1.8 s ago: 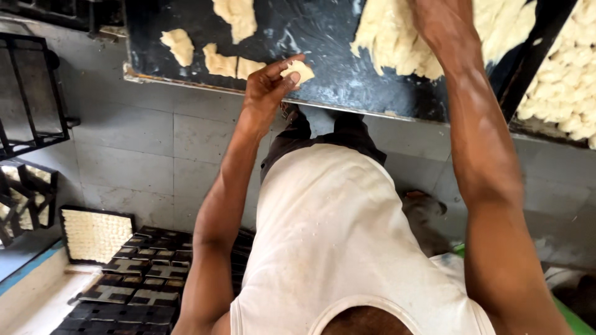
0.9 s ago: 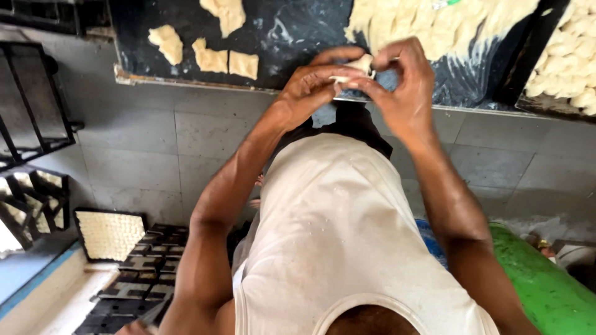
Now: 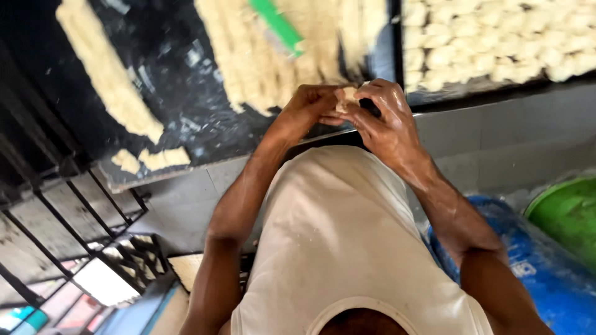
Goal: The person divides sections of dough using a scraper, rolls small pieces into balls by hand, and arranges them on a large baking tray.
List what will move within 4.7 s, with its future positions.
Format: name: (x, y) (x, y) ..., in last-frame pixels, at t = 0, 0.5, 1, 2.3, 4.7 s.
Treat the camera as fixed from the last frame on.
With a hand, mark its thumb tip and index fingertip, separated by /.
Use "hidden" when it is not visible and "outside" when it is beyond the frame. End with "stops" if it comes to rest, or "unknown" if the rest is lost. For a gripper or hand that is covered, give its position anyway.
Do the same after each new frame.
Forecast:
small square dough piece: (175, 156) (175, 156) (182, 150) (238, 154) hidden
left hand: (340, 94)/(353, 81) (315, 46)/(326, 37) (198, 156)/(185, 143) (249, 158)/(238, 122) (169, 152)/(154, 140)

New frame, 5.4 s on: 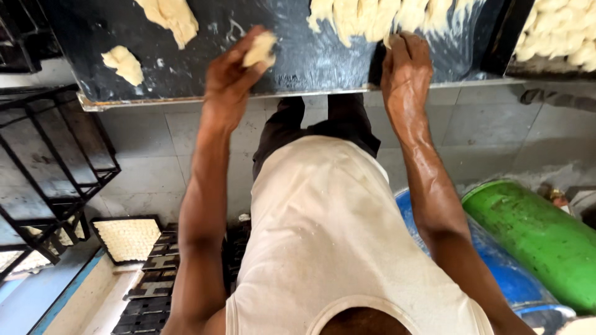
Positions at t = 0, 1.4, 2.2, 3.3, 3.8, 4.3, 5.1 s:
small notched dough piece: (260, 49) (314, 43) (484, 135) hidden hidden hidden hidden
small irregular dough piece: (123, 64) (123, 64) (123, 64) (123, 64) (123, 64) (182, 75) (281, 92)
left hand: (262, 67)/(257, 37) (321, 62)/(317, 36) (326, 21)/(316, 5) outside (71, 51)/(47, 36) (49, 56)/(48, 67) (266, 97)/(277, 82)
right hand: (393, 57)/(393, 43) (329, 52)/(325, 40) (478, 99)/(470, 95) unknown

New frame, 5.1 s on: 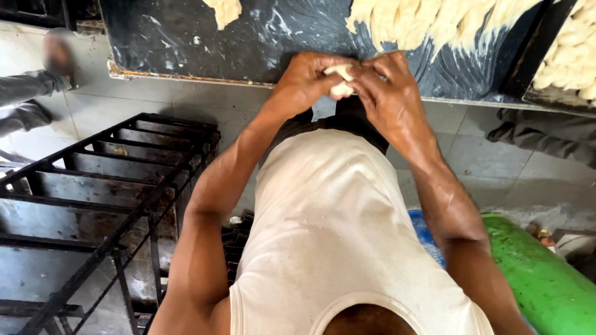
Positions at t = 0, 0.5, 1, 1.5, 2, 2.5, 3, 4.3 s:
small irregular dough piece: (340, 80) (418, 80) (517, 92) hidden hidden hidden hidden hidden
long dough strip: hidden outside outside outside outside outside (425, 9) (348, 66)
left hand: (345, 80)/(355, 67) (407, 92)/(423, 65) (483, 93)/(504, 87) (475, 45)/(491, 38) (284, 15)/outside outside (342, 17)/outside (317, 65)/(313, 47)
right hand: (348, 93)/(351, 72) (413, 83)/(425, 67) (490, 95)/(516, 78) outside (560, 29)/(559, 23) outside unknown

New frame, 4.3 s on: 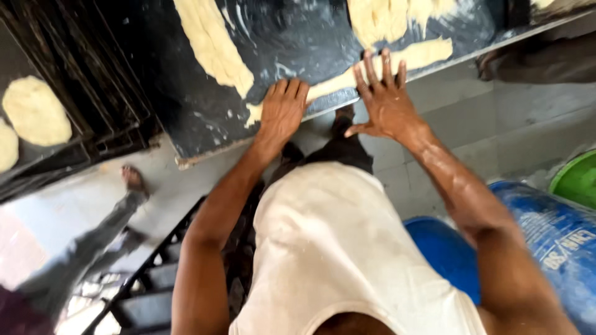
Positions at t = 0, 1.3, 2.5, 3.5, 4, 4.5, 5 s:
green-handled dough scraper: hidden hidden (323, 42) outside outside outside outside
long dough strip: (346, 80) (371, 60) (371, 60) (371, 60) (371, 60) hidden hidden
small square dough piece: hidden hidden (244, 101) (300, 74) (301, 61) (337, 34) (358, 19)
left hand: (315, 97)/(304, 85) (278, 123)/(264, 95) (250, 116)/(237, 91) (311, 78)/(305, 60) (309, 63)/(306, 46) (345, 44)/(341, 26) (363, 25)/(361, 9)

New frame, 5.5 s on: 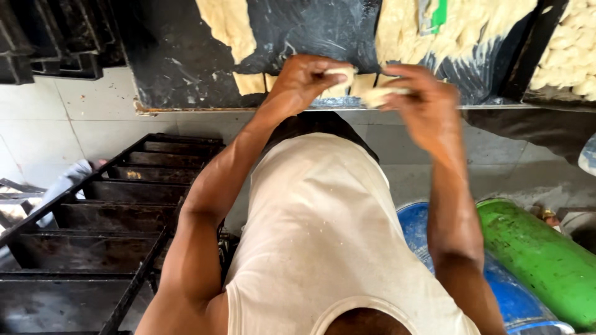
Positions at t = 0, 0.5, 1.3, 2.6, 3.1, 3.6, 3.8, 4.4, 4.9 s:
small square dough piece: (340, 75) (316, 75) (343, 53) hidden hidden hidden hidden hidden hidden
small square dough piece: hidden hidden hidden hidden (348, 92) (304, 55) (304, 53) (304, 44) (303, 63)
left hand: (342, 80)/(349, 62) (316, 78)/(332, 65) (341, 58)/(349, 36) (407, 46)/(410, 36) (361, 108)/(369, 92) (297, 56)/(305, 45) outside (298, 48)/(305, 17) (299, 67)/(312, 49)
right hand: (392, 95)/(390, 75) (322, 95)/(317, 76) (383, 51)/(392, 29) unknown

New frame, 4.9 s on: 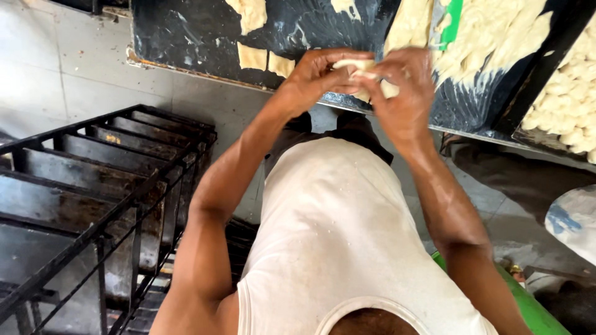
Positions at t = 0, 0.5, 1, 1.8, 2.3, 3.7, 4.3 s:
green-handled dough scraper: (446, 22) (446, 22) (446, 22) (446, 22) (446, 22) (427, 14) (440, 16)
small square dough piece: (356, 67) (354, 52) (444, 72) hidden hidden hidden hidden
small square dough piece: hidden hidden hidden hidden (357, 89) (296, 60) (344, 72)
left hand: (349, 70)/(365, 55) (358, 55)/(360, 39) (430, 67)/(435, 68) (391, 83)/(402, 66) (352, 80)/(364, 79) (302, 68)/(303, 51) (342, 73)/(356, 53)
right hand: (361, 78)/(371, 64) (421, 86)/(420, 73) (442, 90)/(451, 74) unknown

